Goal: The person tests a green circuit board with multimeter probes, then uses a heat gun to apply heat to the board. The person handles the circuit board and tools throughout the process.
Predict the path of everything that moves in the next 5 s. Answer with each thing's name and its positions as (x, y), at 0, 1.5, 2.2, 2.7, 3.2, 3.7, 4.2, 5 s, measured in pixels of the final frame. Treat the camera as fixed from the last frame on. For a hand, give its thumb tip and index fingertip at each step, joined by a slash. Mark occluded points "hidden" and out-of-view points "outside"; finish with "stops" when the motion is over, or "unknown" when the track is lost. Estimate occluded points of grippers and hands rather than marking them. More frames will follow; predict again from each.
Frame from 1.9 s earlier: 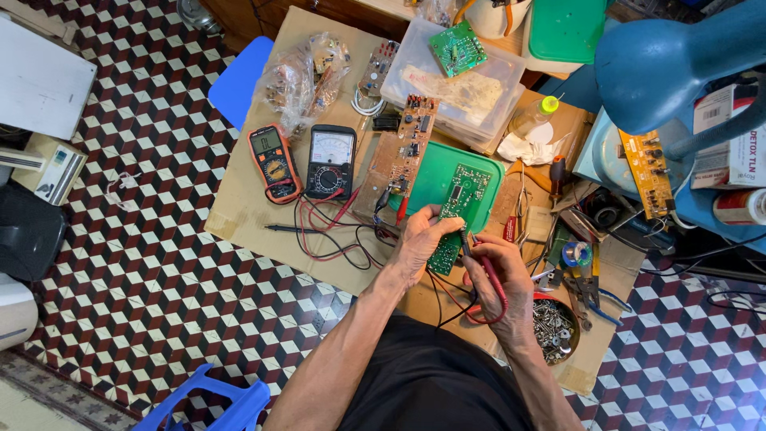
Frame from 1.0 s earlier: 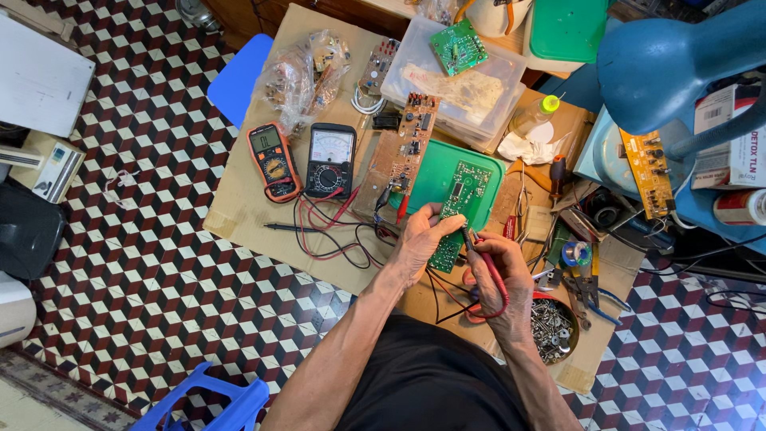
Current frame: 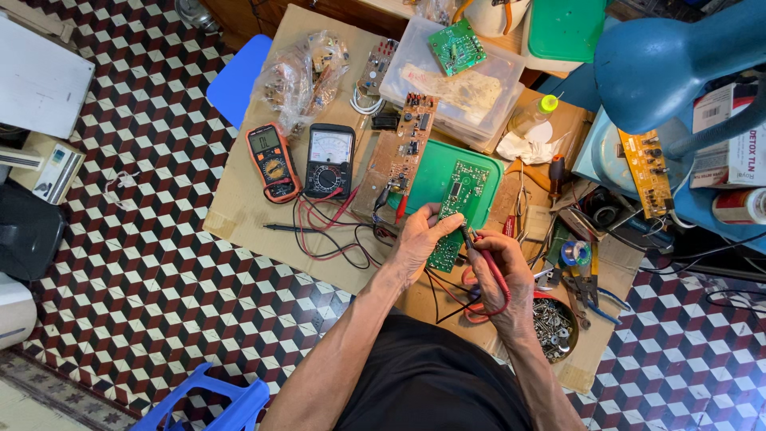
right hand: (473, 255)/(478, 245) (473, 256)/(477, 244) (482, 240)/(485, 228) (476, 233)/(476, 224) (481, 237)/(479, 227) stops

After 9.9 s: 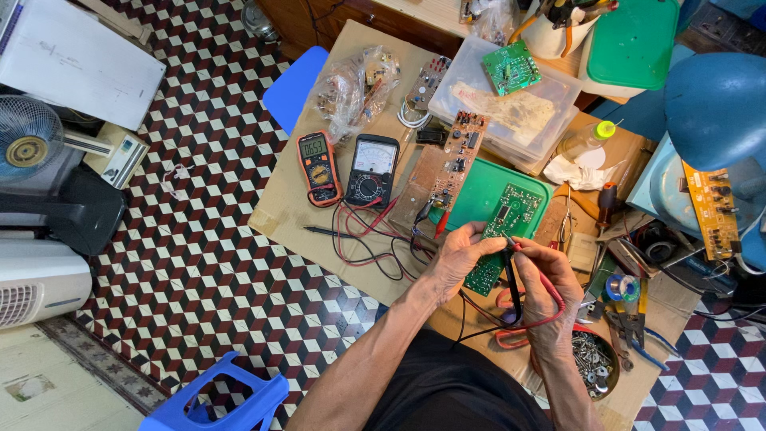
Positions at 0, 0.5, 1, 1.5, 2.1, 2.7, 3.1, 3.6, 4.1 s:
long green circuit board: (504, 233) (502, 231) (500, 227) (501, 228) (484, 224) (476, 226) (479, 227) (497, 232) (502, 227)
red and black multimeter probes: (524, 275) (524, 275) (531, 280) (538, 281) (557, 281) (556, 281) (554, 281) (557, 281) (547, 256)
left hand: (499, 242)/(499, 229) (497, 237)/(496, 224) (501, 233)/(493, 210) (496, 212)/(500, 208) (480, 210)/(503, 215) (471, 207)/(500, 225) (479, 214)/(496, 228) (491, 214)/(505, 221) (501, 215)/(508, 211)
right hand: (523, 260)/(524, 251) (520, 258)/(520, 250) (533, 270)/(534, 256) (533, 289)/(540, 273) (556, 290)/(560, 277) (553, 290)/(562, 278) (553, 291)/(560, 277) (556, 289)/(562, 277) (546, 264)/(552, 248)

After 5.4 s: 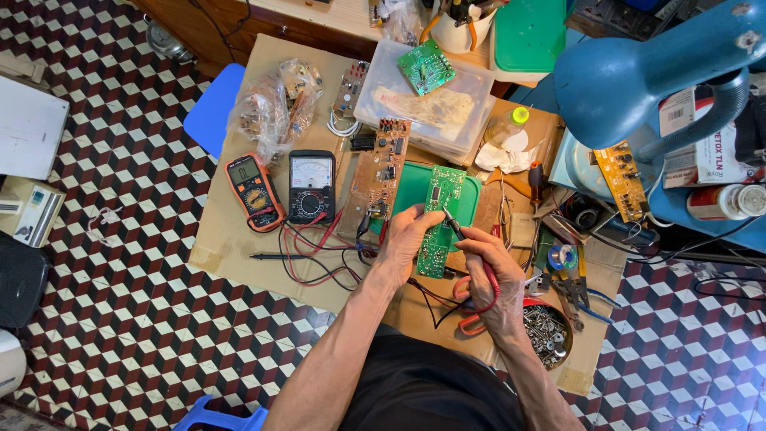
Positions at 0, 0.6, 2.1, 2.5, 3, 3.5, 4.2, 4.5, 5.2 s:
right hand: (470, 252)/(460, 245) (467, 256)/(458, 246) (458, 256)/(450, 245) stops

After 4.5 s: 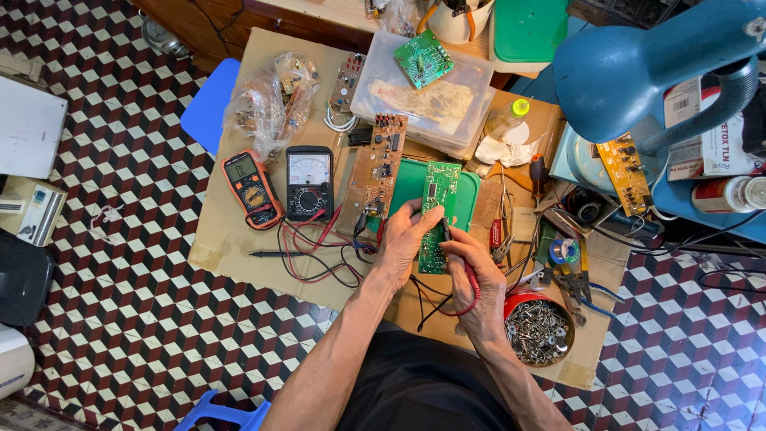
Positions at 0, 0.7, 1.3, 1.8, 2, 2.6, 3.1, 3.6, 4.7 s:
right hand: (452, 256)/(445, 243) (452, 257)/(443, 245) (448, 259)/(441, 246) (448, 259)/(442, 246) (447, 259)/(442, 246) (447, 260)/(441, 247) (447, 260)/(443, 247) (453, 259)/(456, 241) (450, 230)/(458, 207)

